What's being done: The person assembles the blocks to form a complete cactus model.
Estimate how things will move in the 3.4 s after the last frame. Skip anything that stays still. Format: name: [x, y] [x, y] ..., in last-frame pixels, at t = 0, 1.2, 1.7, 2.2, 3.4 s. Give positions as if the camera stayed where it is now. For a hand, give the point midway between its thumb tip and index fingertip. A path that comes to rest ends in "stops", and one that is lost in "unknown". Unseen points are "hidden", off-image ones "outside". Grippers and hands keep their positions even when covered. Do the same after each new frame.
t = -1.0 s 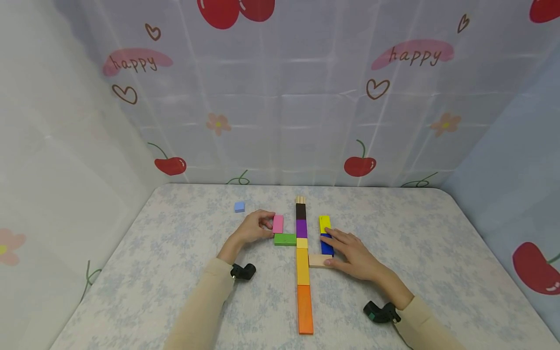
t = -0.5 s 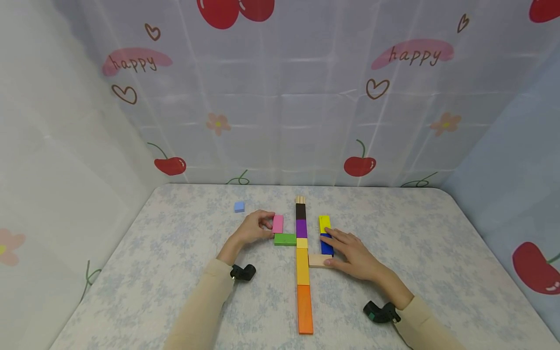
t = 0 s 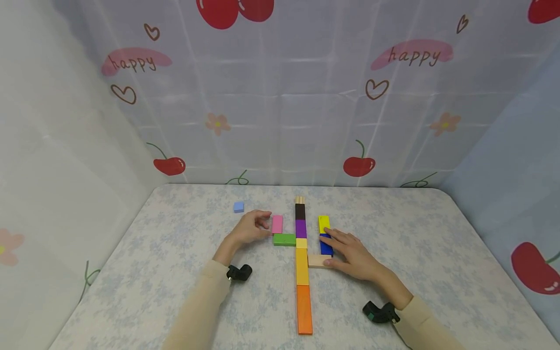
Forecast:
small light blue block: [239, 207] [240, 207] [240, 207] [266, 202] [278, 211]
left hand: [273, 222] [239, 206] [240, 205] [265, 202] [278, 211]

